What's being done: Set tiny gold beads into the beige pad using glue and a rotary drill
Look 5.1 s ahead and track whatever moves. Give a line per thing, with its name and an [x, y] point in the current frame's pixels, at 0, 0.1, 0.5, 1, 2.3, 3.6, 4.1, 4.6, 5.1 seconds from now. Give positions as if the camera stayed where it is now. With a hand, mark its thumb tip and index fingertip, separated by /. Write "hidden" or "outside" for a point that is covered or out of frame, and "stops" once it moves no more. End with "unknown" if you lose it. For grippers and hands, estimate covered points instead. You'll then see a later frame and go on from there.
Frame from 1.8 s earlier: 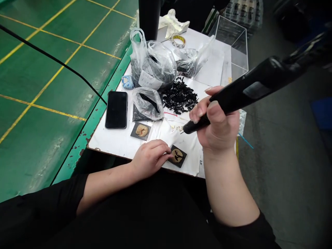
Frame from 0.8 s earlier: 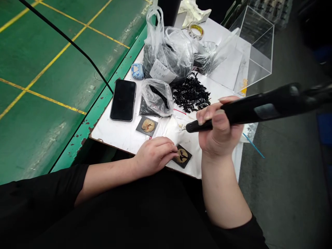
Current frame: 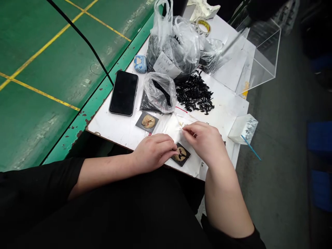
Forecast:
left hand: [179, 153]/[176, 152] [179, 152]/[176, 152] [179, 156]/[177, 154] [180, 158]/[177, 155] [176, 159]/[182, 157] [177, 161]/[179, 158] stops
right hand: [185, 131]/[181, 131] [184, 130]/[180, 130] [184, 129]/[182, 132] [189, 134]/[186, 134] [189, 161]/[187, 156] [186, 163]/[184, 158] [187, 161]/[183, 158] [189, 160]/[185, 155] [188, 162]/[186, 156]

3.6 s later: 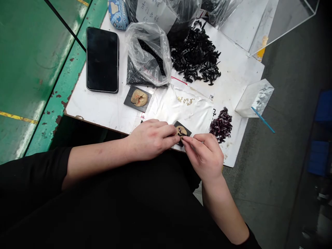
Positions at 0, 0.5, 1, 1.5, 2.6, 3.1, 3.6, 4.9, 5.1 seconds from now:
black electric rotary driver: hidden hidden hidden hidden hidden [317, 148] hidden hidden [262, 155]

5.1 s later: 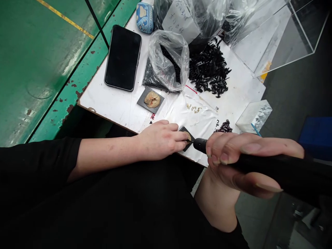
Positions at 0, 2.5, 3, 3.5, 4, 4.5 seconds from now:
black electric rotary driver: [265, 168] outside stops
black square with beige pad: [186, 138] [179, 137] stops
left hand: [181, 145]/[184, 146] [174, 71]/[168, 75] [175, 68]/[170, 73] [182, 70]/[172, 78] [182, 165]/[180, 170] [184, 135]/[189, 137]

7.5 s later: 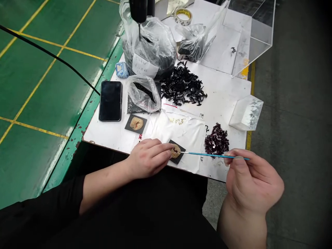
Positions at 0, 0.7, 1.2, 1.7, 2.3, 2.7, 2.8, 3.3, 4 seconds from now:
thin blue glue applicator: [214, 155] [208, 154] [209, 155] [279, 151] [260, 125] [255, 131] stops
right hand: [232, 156]/[236, 152] [223, 155]/[224, 152] [225, 154]/[227, 155] [302, 160]/[302, 161] [277, 137]/[278, 132] [231, 127]/[248, 118] [201, 115]/[201, 109] [180, 105]/[178, 106] [187, 122]/[188, 121]

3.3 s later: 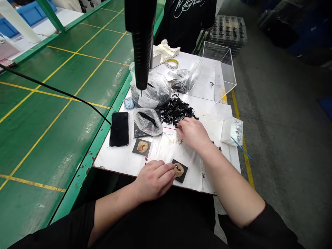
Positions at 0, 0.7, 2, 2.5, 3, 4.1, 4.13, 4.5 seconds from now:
small black T-shaped part: hidden [184, 140] [180, 171] stops
right hand: [179, 128]/[177, 129] [187, 143]/[187, 141] [187, 173]/[182, 172] [187, 175]/[183, 172] [184, 145]/[182, 145] stops

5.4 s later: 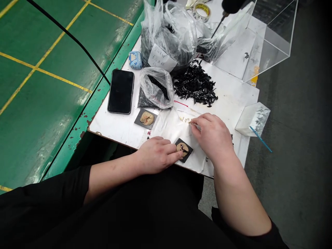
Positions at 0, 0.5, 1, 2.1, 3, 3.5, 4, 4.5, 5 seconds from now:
black electric rotary driver: [233, 5] [233, 5] [233, 5] [233, 5] outside [201, 118] [216, 133] [209, 137] [253, 142]
left hand: [178, 157]/[180, 153] [178, 156]/[179, 153] [179, 156]/[180, 153] [179, 157]/[181, 153] [179, 149]/[176, 150] [178, 148]/[169, 146] unknown
right hand: [193, 124]/[190, 124] [194, 123]/[193, 127] [197, 129]/[194, 129] [190, 156]/[187, 151] unknown

